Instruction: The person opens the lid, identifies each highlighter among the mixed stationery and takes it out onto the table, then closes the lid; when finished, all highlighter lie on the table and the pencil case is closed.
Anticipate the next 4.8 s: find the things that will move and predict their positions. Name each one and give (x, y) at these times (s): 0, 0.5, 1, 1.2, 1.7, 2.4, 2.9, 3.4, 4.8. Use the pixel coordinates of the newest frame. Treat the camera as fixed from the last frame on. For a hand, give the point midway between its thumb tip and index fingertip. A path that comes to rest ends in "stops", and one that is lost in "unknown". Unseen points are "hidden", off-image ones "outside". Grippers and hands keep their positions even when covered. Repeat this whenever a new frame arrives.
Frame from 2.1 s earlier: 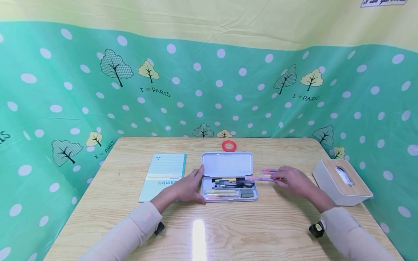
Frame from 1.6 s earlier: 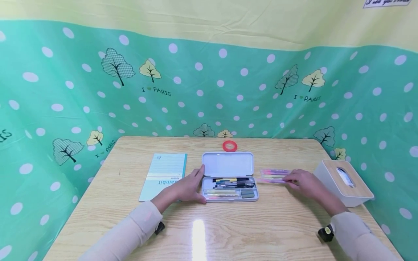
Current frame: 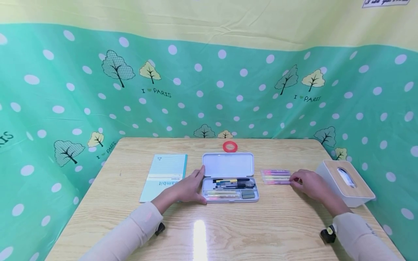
yellow highlighter: (221, 192) (221, 192) (221, 192) (221, 192) (221, 192) (221, 192) (220, 192) (224, 193) (261, 185)
right hand: (290, 184) (274, 184) (254, 187) (247, 190) (234, 198) (232, 198) (231, 197) (235, 195) (273, 188)

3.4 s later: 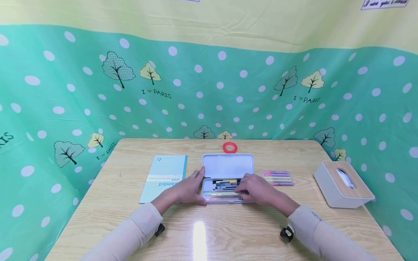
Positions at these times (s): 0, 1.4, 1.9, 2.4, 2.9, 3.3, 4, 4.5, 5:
yellow highlighter: (224, 194) (261, 186) (275, 187) (278, 188) (279, 187) (279, 187) (283, 189) stops
right hand: (235, 196) (273, 189) (285, 189) (289, 189) (289, 189) (289, 189) (272, 185) (249, 191) (235, 197)

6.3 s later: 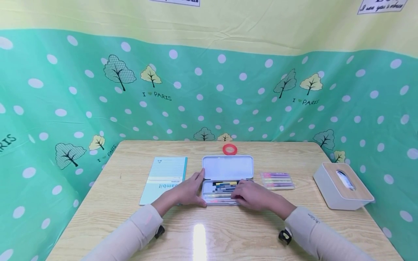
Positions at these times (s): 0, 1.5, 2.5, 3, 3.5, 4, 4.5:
orange-pink highlighter: (222, 200) (244, 190) (268, 188) (273, 189) (277, 191) stops
right hand: (231, 202) (257, 193) (278, 191) (284, 192) (288, 193) stops

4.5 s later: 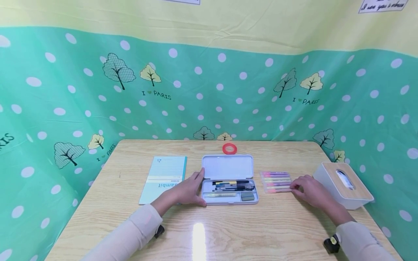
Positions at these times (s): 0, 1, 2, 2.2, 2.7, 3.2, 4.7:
pale yellow highlighter: (220, 195) (220, 195) (220, 195) (220, 195) (219, 195) (219, 195) (233, 190)
right hand: (290, 192) (273, 187) (235, 196) (232, 197) (230, 198) (231, 199) (245, 193)

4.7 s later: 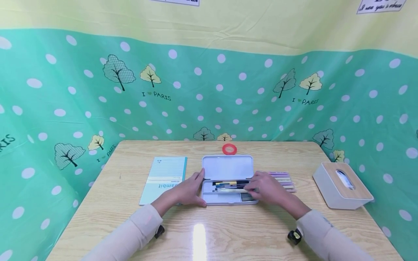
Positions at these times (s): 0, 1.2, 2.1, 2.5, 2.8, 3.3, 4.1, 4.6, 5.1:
pale yellow highlighter: (233, 191) (264, 187) (282, 192) (282, 195) stops
right hand: (245, 193) (277, 191) (295, 195) (294, 197) (294, 197) (294, 196) (273, 173) (254, 162) (249, 160)

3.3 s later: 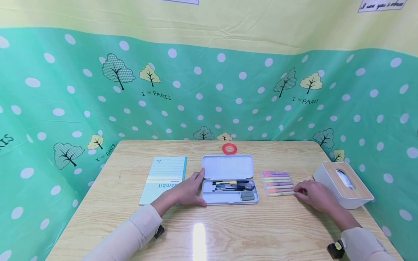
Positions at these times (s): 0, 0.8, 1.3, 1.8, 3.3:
pale lavender hinged pencil case: (229, 180) (229, 180) (229, 180) (229, 179) (230, 189)
right hand: (294, 196) (273, 173) (254, 162) (249, 160) (249, 188)

